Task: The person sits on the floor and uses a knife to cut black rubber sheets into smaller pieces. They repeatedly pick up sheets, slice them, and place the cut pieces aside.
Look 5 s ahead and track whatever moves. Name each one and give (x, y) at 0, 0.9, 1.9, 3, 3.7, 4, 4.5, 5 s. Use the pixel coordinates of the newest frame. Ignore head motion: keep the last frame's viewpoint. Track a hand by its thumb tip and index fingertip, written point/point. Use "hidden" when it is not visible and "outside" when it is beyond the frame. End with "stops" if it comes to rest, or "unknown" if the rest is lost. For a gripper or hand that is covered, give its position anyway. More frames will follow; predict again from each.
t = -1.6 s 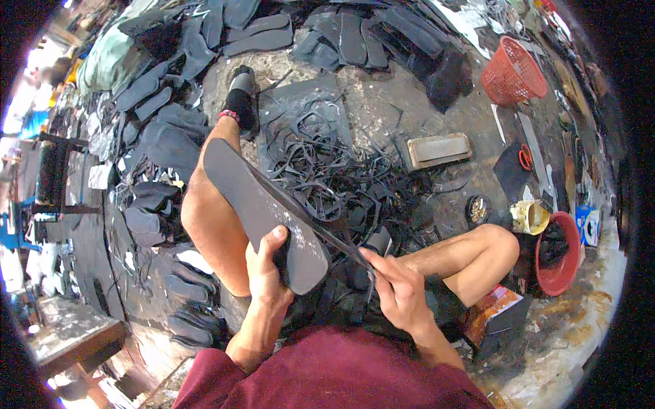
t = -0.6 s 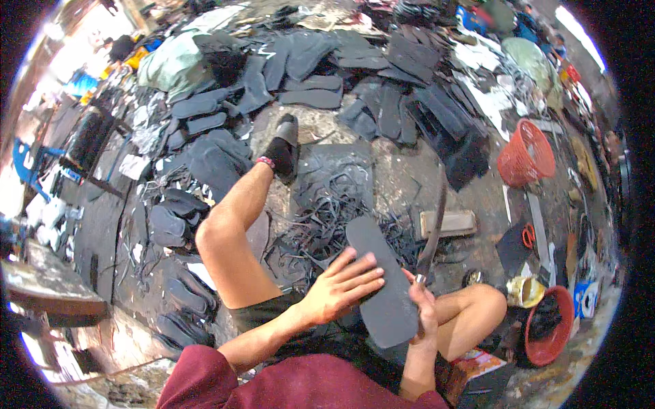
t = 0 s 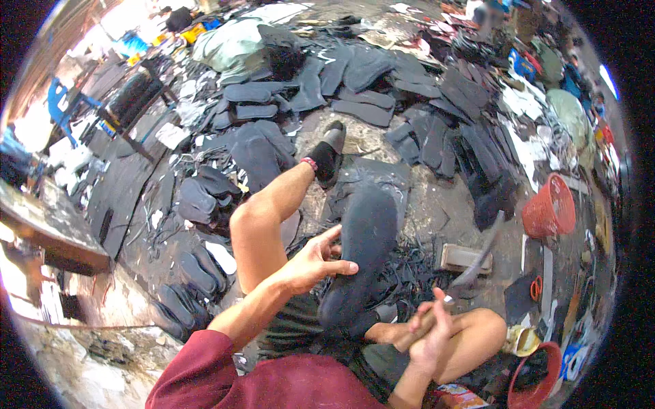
black rubber sheet: (309, 84) (309, 84) (333, 70) (315, 88) stops
black two-sole rubber sheet: hidden hidden hidden (362, 69) (360, 87) hidden hidden hidden
black two-sole rubber sheet: hidden hidden (422, 92) (422, 92) (403, 96) (422, 157) hidden hidden
dark black rubber sheet: hidden hidden hidden (321, 54) (321, 54) (321, 54) (317, 65) (323, 68)
white cut-out rubber frame: hidden hidden hidden (332, 71) (332, 71) (349, 91) (343, 78) (343, 78)
left hand: (355, 260)/(355, 226) (246, 118)/(245, 114) (338, 76)/(327, 73) (358, 70)/(349, 77) (366, 87)/(366, 93) (356, 127)/(355, 124) (321, 74)/(307, 69) (325, 82)/(310, 72)
right hand: (443, 303)/(440, 290) (491, 310)/(496, 302) (380, 112)/(385, 108) (410, 103)/(418, 89) (396, 97)/(386, 82) (406, 157)/(399, 145) (423, 89)/(433, 92) (415, 70)/(426, 79)

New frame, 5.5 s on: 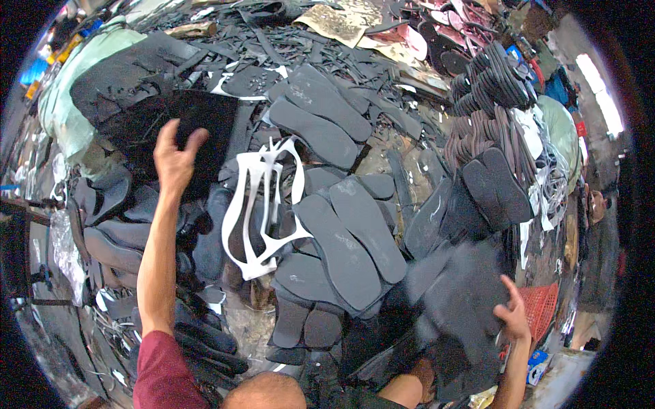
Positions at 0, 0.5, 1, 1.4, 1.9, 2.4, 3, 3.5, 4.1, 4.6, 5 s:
long curved knife: hidden hidden hidden hidden (442, 408) hidden hidden outside outside outside outside
scuffed black rubber sole sheet: (320, 117) (317, 109) (454, 162) (486, 347) outside outside outside outside outside outside outside
dark black rubber sheet: (189, 138) (219, 270) (221, 283) outside hidden hidden hidden hidden hidden hidden hidden
left hand: (192, 135)/(173, 120) (220, 257)/(204, 246) (221, 291)/(190, 272) (154, 396)/(119, 370) outside/(431, 397) outside outside outside outside outside outside
right hand: (499, 303)/(507, 271) (345, 121)/(359, 126) (492, 175)/(500, 170) (493, 318)/(480, 303) (446, 389)/(454, 375) outside outside/(482, 400) outside outside outside outside

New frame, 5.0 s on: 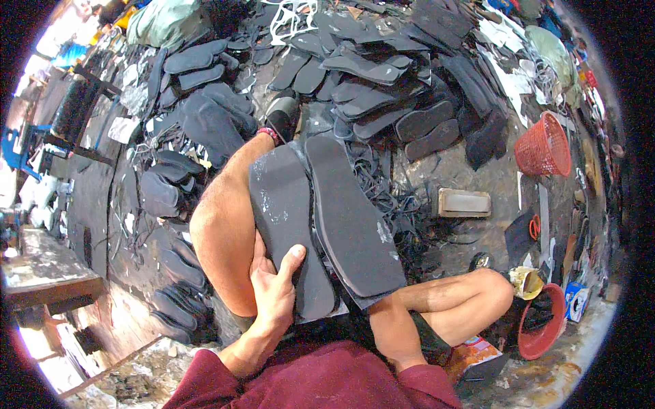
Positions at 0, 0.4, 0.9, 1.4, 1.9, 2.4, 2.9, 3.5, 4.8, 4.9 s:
long curved knife: (310, 189) (212, 165) (281, 254) (263, 290) (392, 165) (455, 194) (353, 272) (275, 179) (298, 277) (282, 267)
scuffed black rubber sole sheet: (322, 227) (284, 301) (274, 317) (284, 310) (330, 311) (311, 210) (299, 221) (295, 247) (246, 305) (246, 303)
black rubber sole piece: hidden (364, 270) (376, 302) (401, 273) hidden hidden hidden hidden (314, 221) (314, 221)
left hand: (304, 249)/(270, 220) (267, 257)/(266, 227) (276, 288)/(277, 274) (305, 311)/(299, 288) (310, 302)/(323, 275) (326, 205)/(315, 191) (299, 210)/(307, 206) (314, 276)/(299, 250) (248, 261)/(258, 255) (254, 268)/(261, 258)
right hand: (338, 266)/(338, 248) (340, 281)/(337, 265) (381, 306)/(367, 300) (414, 293)/(398, 278) (382, 285)/(375, 250) (412, 297)/(424, 265) (401, 330)/(399, 313) (325, 237)/(322, 211) (356, 305)/(347, 287) (361, 295)/(348, 274)

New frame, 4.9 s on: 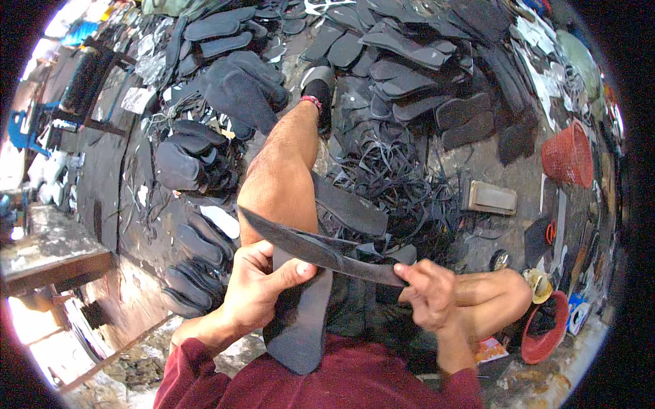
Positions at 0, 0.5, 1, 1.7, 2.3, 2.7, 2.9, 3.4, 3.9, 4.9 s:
long curved knife: (322, 254) (270, 264) (421, 156) (524, 174) (552, 170) (461, 161) (427, 153) (475, 182) (539, 234) (367, 326)
scuffed black rubber sole sheet: (300, 305) (314, 308) (369, 178) (364, 189) (445, 221) (177, 137) (173, 166) (182, 154) stops
black rubber sole piece: (350, 208) (350, 208) (350, 208) (350, 208) (350, 208) (350, 208) (350, 208) (368, 203) (401, 194) (314, 315)
left hand: (308, 262)/(314, 250) (340, 283)/(342, 268) (386, 208)/(365, 173) (374, 268)/(370, 222) (389, 296)/(395, 259) (201, 187)/(186, 174) (192, 183)/(183, 179) (214, 143)/(186, 150) (310, 225)/(226, 153) (289, 237)/(298, 216)
right hand: (404, 290)/(398, 269) (373, 250)/(339, 227) (433, 277)/(449, 238) (460, 261)/(470, 217) (505, 189)/(493, 175) (430, 189)/(428, 188) (401, 204)/(403, 194) (389, 205)/(392, 207) (458, 250)/(477, 257) (406, 343)/(401, 329)

